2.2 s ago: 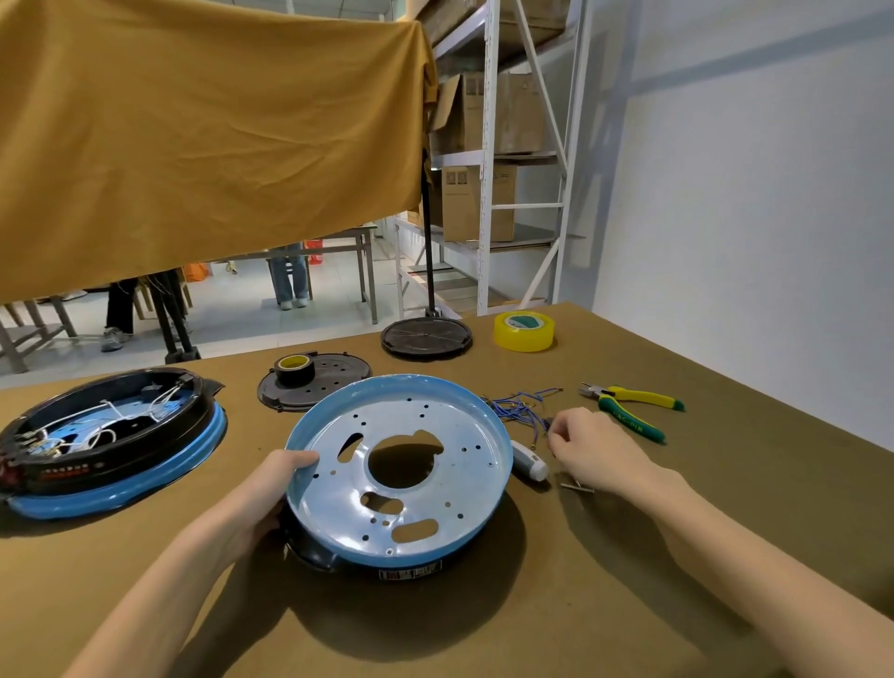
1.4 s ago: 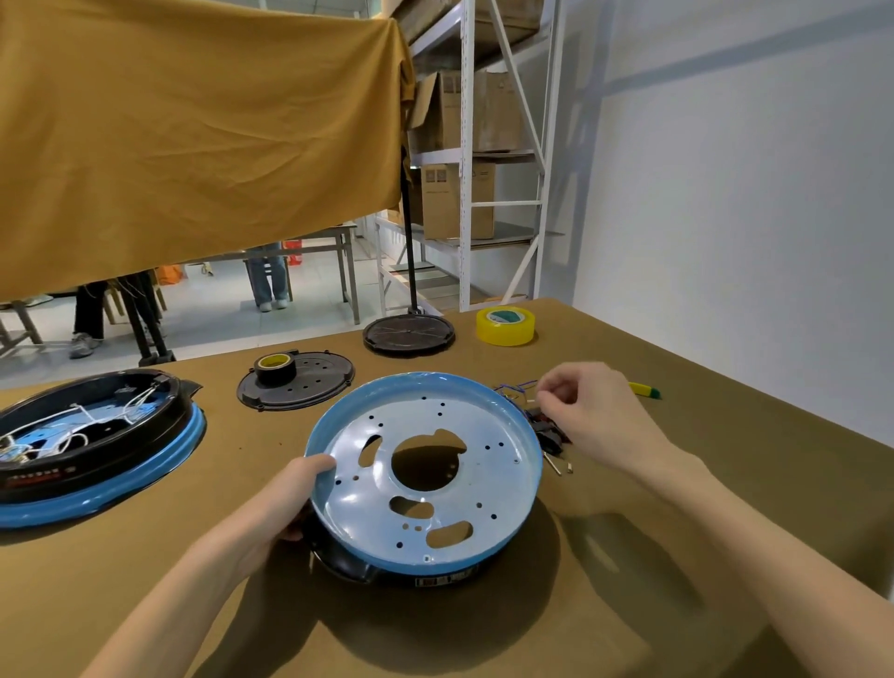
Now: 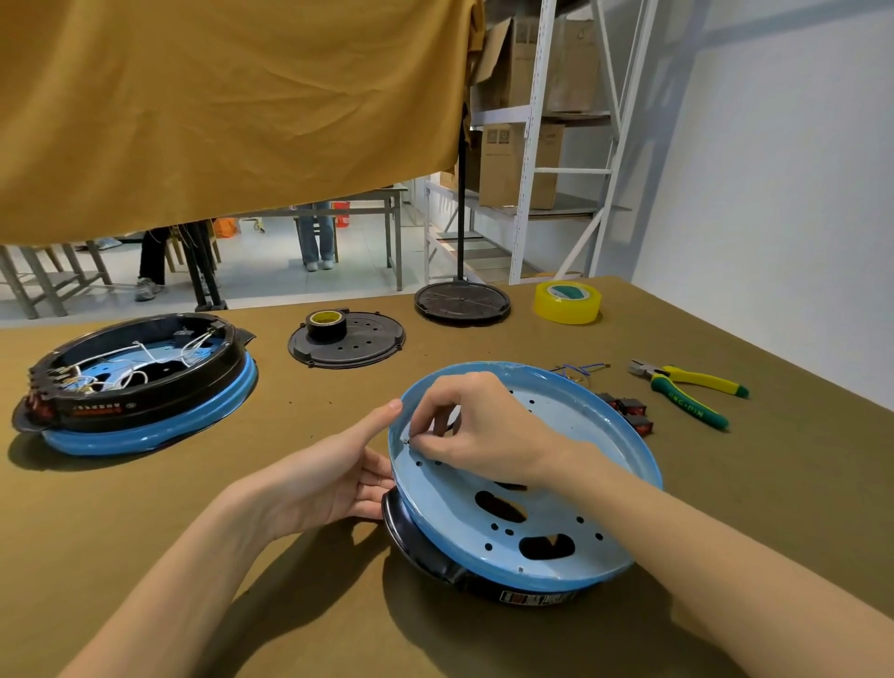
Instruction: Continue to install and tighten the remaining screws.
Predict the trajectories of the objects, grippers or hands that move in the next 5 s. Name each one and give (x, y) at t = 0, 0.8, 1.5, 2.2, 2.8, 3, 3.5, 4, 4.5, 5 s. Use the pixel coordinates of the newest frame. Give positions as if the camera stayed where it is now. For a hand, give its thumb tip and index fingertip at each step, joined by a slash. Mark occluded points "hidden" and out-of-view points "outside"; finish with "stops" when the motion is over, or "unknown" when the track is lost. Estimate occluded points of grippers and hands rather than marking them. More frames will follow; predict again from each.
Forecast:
blue perforated pan with black base ring: (520, 482) (522, 480) (519, 482) (506, 480) (408, 453) (418, 451) (474, 457) (511, 476) stops
gray and white screwdriver: (595, 434) (595, 434) (595, 434) (595, 434) (595, 434) (585, 427) (561, 302) (412, 333) (407, 340) (417, 343)
long silver screw: hidden hidden (397, 438) (352, 428) (315, 420) (327, 424) (370, 428) (402, 448) stops
left hand: (406, 409)/(414, 480) (407, 408)/(410, 478) (409, 408)/(414, 481) (400, 398)/(408, 471) (316, 381)/(331, 421) (322, 383)/(335, 433) (364, 395)/(374, 471) (397, 412)/(403, 488) stops
right hand: (418, 435)/(413, 435) (401, 434)/(405, 437) (397, 435)/(405, 430) (445, 386)/(441, 378) (533, 423)/(560, 414) (534, 407)/(565, 428) (559, 236)/(536, 271) (446, 259)/(437, 284) stops

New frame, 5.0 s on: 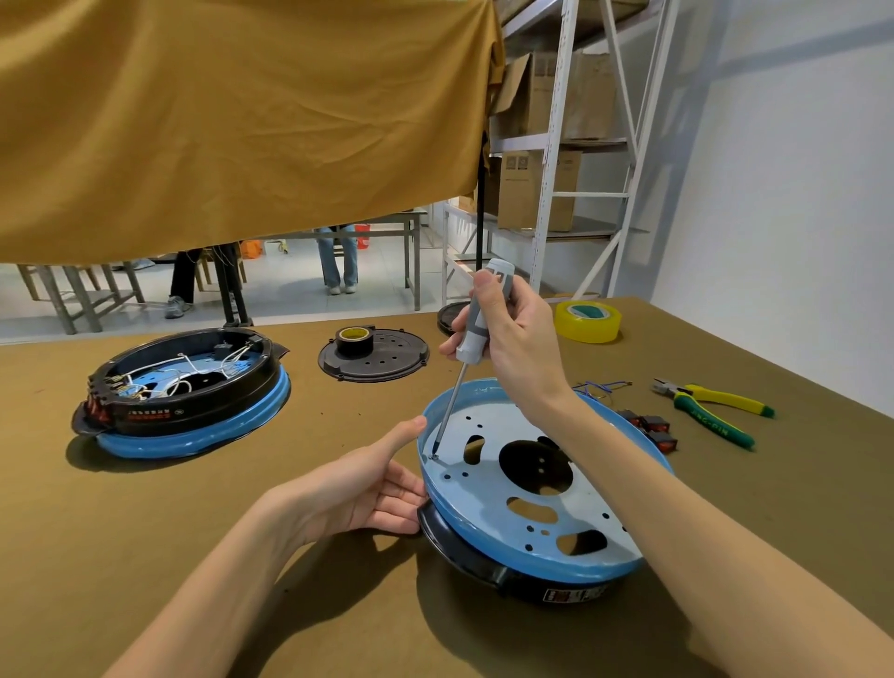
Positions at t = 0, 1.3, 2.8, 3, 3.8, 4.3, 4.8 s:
gray and white screwdriver: (472, 345) (441, 347) (459, 338) (458, 340) (465, 347) (461, 347) (458, 350)
left hand: (431, 422)/(431, 497) (428, 421)/(431, 496) (441, 411)/(441, 481) stops
right hand: (482, 276)/(473, 296) (424, 271)/(425, 270) (431, 298)/(440, 272) (437, 306)/(437, 271) (439, 310)/(439, 266) (440, 314)/(437, 270) (440, 314)/(428, 273)

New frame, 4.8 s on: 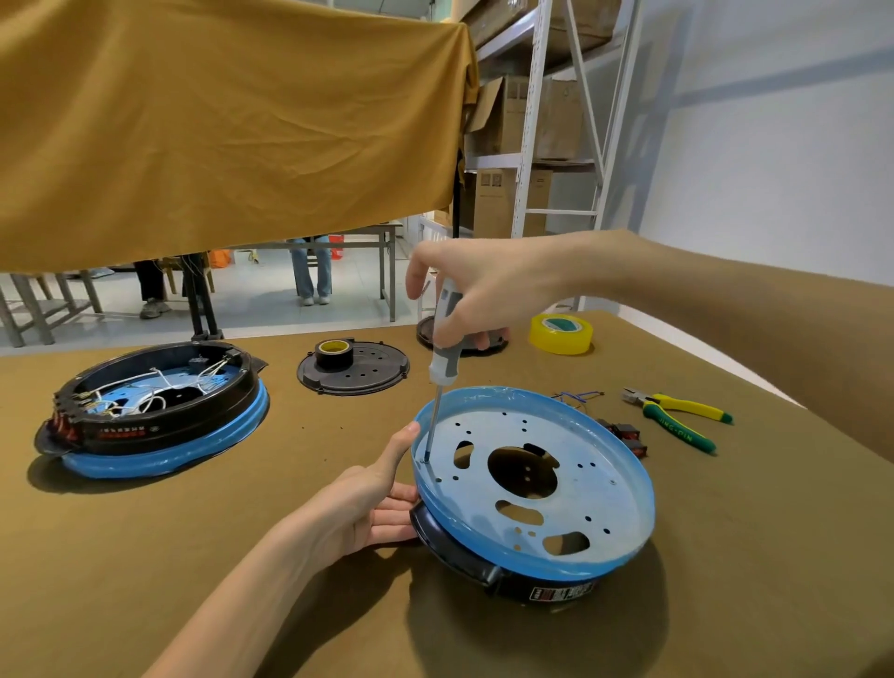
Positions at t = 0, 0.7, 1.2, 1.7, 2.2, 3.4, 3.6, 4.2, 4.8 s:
right hand: (428, 329)/(415, 290) (408, 322)/(418, 288) (406, 320)/(417, 284) (434, 332)/(426, 288) (433, 335)/(417, 286) (419, 323)/(427, 299) (418, 323)/(424, 295) (428, 340)/(428, 295) (421, 338)/(419, 296)

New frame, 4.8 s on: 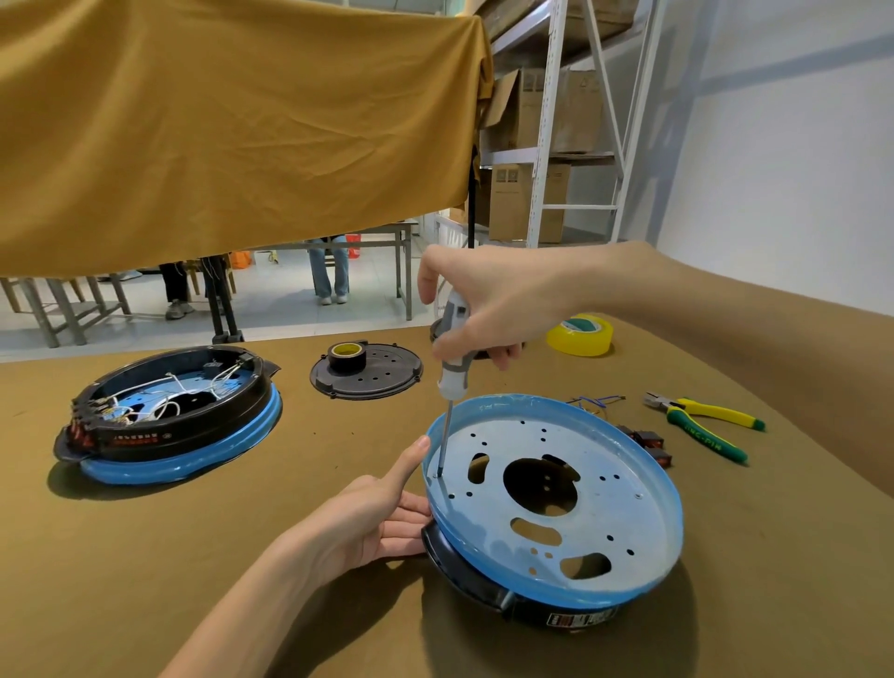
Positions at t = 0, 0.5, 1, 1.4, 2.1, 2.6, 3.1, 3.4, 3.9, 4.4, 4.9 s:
blue perforated pan with black base ring: (550, 506) (548, 505) (546, 502) (545, 502) (544, 505) (546, 505) (546, 505) (546, 505) (539, 503) (521, 504) (490, 502)
gray and white screwdriver: (453, 377) (450, 371) (461, 374) (444, 370) (443, 373) (441, 372) (443, 372) (444, 372) (550, 300) (687, 443) (667, 537)
left hand: (436, 440)/(439, 515) (435, 439)/(440, 511) (432, 435)/(439, 508) (432, 436)/(439, 511) (433, 437)/(438, 514) (431, 438)/(439, 514) (431, 439)/(439, 515) (433, 440)/(438, 516) (434, 440)/(431, 513) (418, 477)/(429, 432) (389, 466)/(400, 417)
right hand: (430, 346)/(428, 302) (430, 335)/(427, 290) (446, 360)/(431, 297) (430, 351)/(426, 317) (414, 344)/(433, 323) (410, 343)/(433, 321) (409, 339)/(437, 323) (409, 338)/(440, 323) (541, 298)/(540, 314) (636, 443)/(660, 438) (647, 450)/(643, 462)

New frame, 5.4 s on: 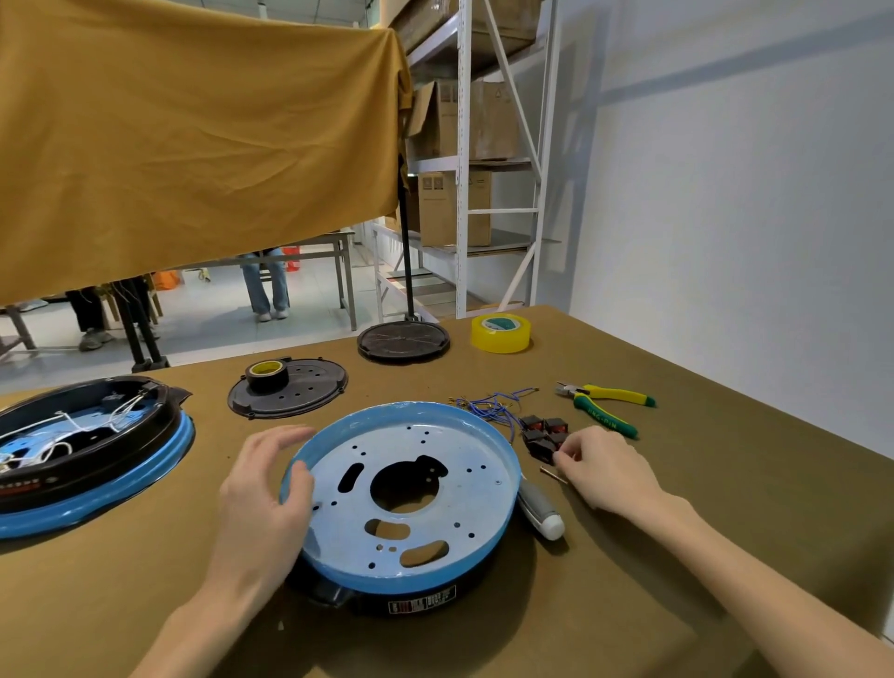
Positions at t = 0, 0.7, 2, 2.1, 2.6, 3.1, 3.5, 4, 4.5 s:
blue perforated pan with black base ring: (402, 503) (402, 496) (359, 472) (363, 498) (388, 542) (377, 532) (363, 530) stops
small metal nut: hidden (564, 456) hidden hidden hidden hidden hidden (463, 472) (465, 476)
left hand: (305, 454)/(320, 432) (418, 606)/(414, 535) (277, 382)/(307, 412) (284, 419)/(309, 451) (301, 466)/(312, 459) (352, 466)/(376, 444) (445, 484)/(460, 459) (446, 485)/(474, 463) (445, 485)/(472, 463)
right hand: (555, 449)/(555, 457) (565, 457)/(568, 453) (458, 364)/(454, 384) (460, 371)/(456, 391) (451, 411)/(453, 430) (430, 406)/(424, 423) (463, 462)/(451, 463) (472, 472)/(461, 467) (469, 476)/(464, 471)

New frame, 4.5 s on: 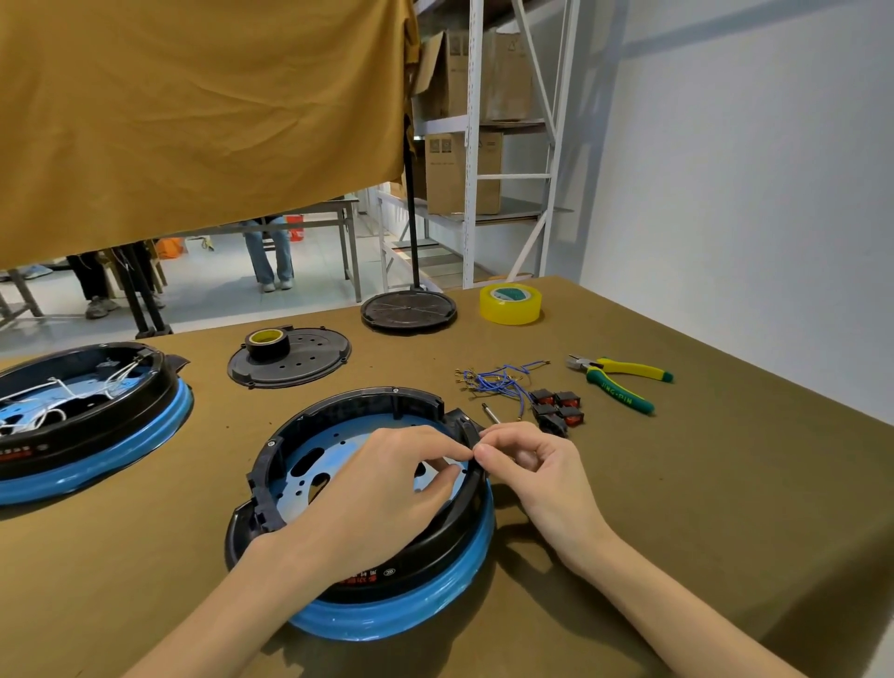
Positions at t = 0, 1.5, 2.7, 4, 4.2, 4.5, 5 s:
blue perforated pan with black base ring: (365, 506) (365, 506) (361, 508) (386, 423) (385, 452) (376, 463) (426, 486)
gray and white screwdriver: (492, 415) (492, 415) (492, 415) (492, 415) (542, 454) (545, 497) (545, 497)
left hand: (453, 461)/(482, 439) (453, 465)/(485, 445) (496, 492)/(491, 439) (306, 342)/(321, 361) (291, 399)/(313, 412) (284, 427)/(306, 432) (322, 452)/(338, 451)
right hand: (478, 452)/(473, 447) (472, 452)/(469, 448) (486, 433)/(482, 429) (528, 426)/(543, 424) (531, 455)/(547, 437) (554, 408)/(551, 414) (563, 432)/(557, 418)

